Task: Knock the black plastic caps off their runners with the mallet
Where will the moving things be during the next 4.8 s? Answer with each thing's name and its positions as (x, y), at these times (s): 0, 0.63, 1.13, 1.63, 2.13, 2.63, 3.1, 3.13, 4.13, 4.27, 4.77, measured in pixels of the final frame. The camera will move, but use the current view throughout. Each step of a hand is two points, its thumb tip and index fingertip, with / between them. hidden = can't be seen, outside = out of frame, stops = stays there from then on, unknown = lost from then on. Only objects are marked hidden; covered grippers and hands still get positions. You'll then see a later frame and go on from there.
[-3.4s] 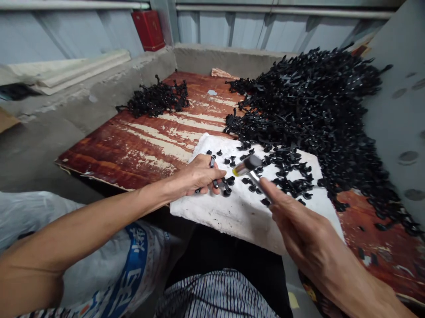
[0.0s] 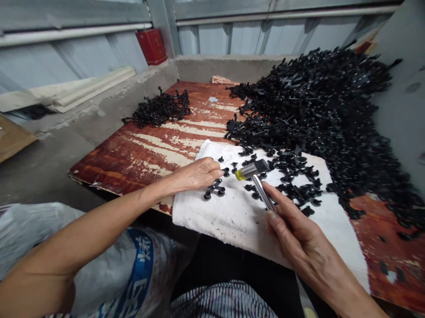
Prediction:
mallet with yellow and black tips: hidden (261, 186) (251, 176) (244, 177) (269, 176) (246, 184) (247, 186) (247, 186) (245, 186) (243, 187) (221, 155)
black plastic runner: (214, 185) (214, 185) (214, 186) (213, 186) (231, 182) (205, 174) (207, 168) (207, 169) (208, 169) (207, 172) (205, 169)
left hand: (221, 174)/(210, 179) (220, 173)/(211, 180) (221, 174)/(210, 180) (220, 175)/(209, 181) (215, 173)/(207, 180) (205, 168)/(204, 171) (205, 162)/(202, 168) (205, 162)/(202, 168) (205, 162)/(201, 169) (204, 163)/(197, 170) (203, 162)/(193, 167)

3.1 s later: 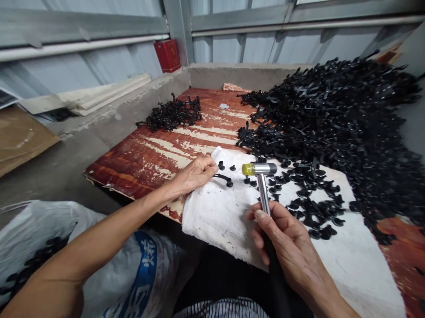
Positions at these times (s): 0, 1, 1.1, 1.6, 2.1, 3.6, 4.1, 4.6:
mallet with yellow and black tips: (264, 200) (261, 199) (258, 200) (235, 164) (247, 148) hidden hidden hidden
left hand: (218, 170)/(214, 175) (217, 170)/(213, 177) (216, 171)/(209, 178) (215, 170)/(205, 175) (215, 171)/(206, 176) (253, 151)/(257, 148) (251, 148)/(255, 153) (250, 154)/(248, 158)
right hand: (255, 208)/(252, 212) (253, 208)/(248, 211) (256, 206)/(248, 196) (253, 183)/(236, 160) (257, 176)/(243, 148) unknown

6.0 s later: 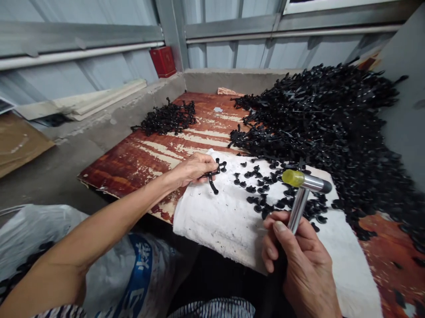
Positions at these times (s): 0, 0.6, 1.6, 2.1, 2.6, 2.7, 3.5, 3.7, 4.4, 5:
mallet with yellow and black tips: (296, 217) (293, 217) (293, 218) (282, 215) (254, 169) (251, 167) (246, 164) (241, 163) (264, 180) (292, 216)
black plastic runner: (211, 176) (211, 176) (211, 177) (210, 176) (208, 177) (209, 177) (209, 178) (207, 179) (227, 190) (223, 178)
left hand: (216, 166)/(215, 171) (216, 166)/(216, 170) (217, 166)/(215, 171) (216, 168)/(213, 172) (214, 169)/(210, 172) (214, 169)/(209, 173) (214, 170)/(207, 174) (214, 171)/(207, 174) (233, 185)/(224, 181) (227, 177)/(223, 182)
right hand: (276, 218)/(275, 217) (274, 217)/(273, 217) (273, 218)/(272, 218) (271, 220)/(263, 215) (256, 185)/(244, 157) (254, 182)/(242, 154) (248, 181)/(235, 156) (245, 184)/(234, 163) (246, 182)/(255, 186) (274, 219)/(275, 227)

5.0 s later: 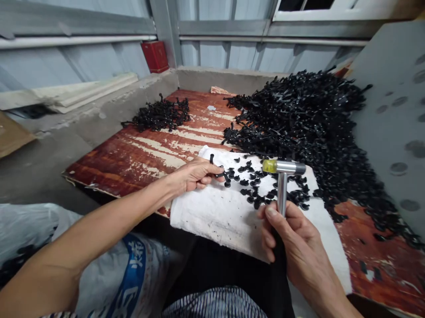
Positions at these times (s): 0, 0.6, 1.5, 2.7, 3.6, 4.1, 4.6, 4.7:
mallet with yellow and black tips: (282, 201) (284, 209) (274, 206) hidden (288, 215) stops
black plastic runner: (218, 172) (222, 171) (221, 172) (220, 173) (227, 178) stops
left hand: (222, 172)/(219, 175) (226, 171)/(221, 171) (224, 171)/(221, 172) (225, 173)/(220, 175) (231, 177)/(225, 184) (231, 177)/(226, 184) (233, 179)/(226, 186) (234, 180)/(226, 186)
right hand: (266, 205)/(266, 213) (269, 214)/(270, 221) (270, 212)/(260, 208) unknown

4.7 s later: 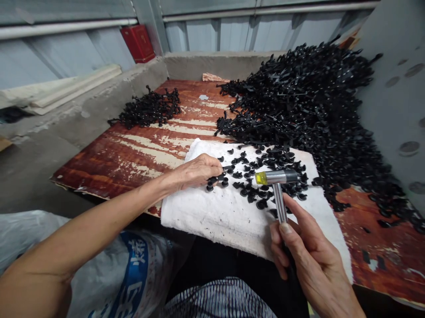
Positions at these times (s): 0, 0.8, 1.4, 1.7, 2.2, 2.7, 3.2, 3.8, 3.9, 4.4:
mallet with yellow and black tips: (281, 210) (272, 159) (263, 165) (270, 166) (265, 184) (260, 203) (281, 210) (285, 212) stops
black plastic runner: (219, 175) (218, 176) (217, 178) (218, 181) (224, 190) (212, 196) (221, 203) (225, 203) stops
left hand: (225, 174)/(218, 181) (221, 173)/(215, 180) (220, 175)/(215, 180) (226, 179)/(217, 186) (223, 182)/(210, 197) (219, 188)/(211, 198) (224, 197)/(215, 207) (230, 197)/(219, 207) (231, 197)/(219, 208) (230, 198)/(216, 208)
right hand: (285, 224)/(283, 195) (275, 187)/(264, 149) (266, 192)/(248, 161) (259, 179)/(252, 170) (246, 192)/(254, 203) (263, 218)/(253, 202) (279, 220)/(271, 205) (285, 222)/(274, 208) stops

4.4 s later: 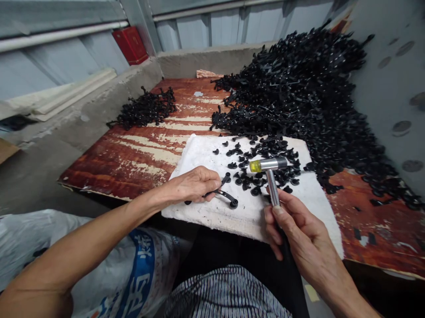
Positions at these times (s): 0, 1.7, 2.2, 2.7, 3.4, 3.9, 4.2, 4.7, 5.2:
mallet with yellow and black tips: (274, 195) (288, 178) (300, 180) (311, 183) (329, 194) (331, 201) (331, 200) (321, 200) (319, 202)
black plastic runner: (220, 191) (206, 183) hidden hidden hidden hidden hidden hidden hidden
black plastic runner: hidden hidden hidden (213, 114) (281, 189) (298, 220) (316, 211) (216, 191) (230, 179)
left hand: (224, 186)/(210, 196) (217, 174)/(204, 182) (208, 124)/(207, 119) (213, 126)/(211, 124) (302, 199)/(280, 199) (301, 209)/(310, 208) (349, 216)/(320, 216) (225, 179)/(219, 185) (242, 168)/(237, 172)
right hand: (273, 203)/(264, 192) (286, 191)/(285, 163) unknown

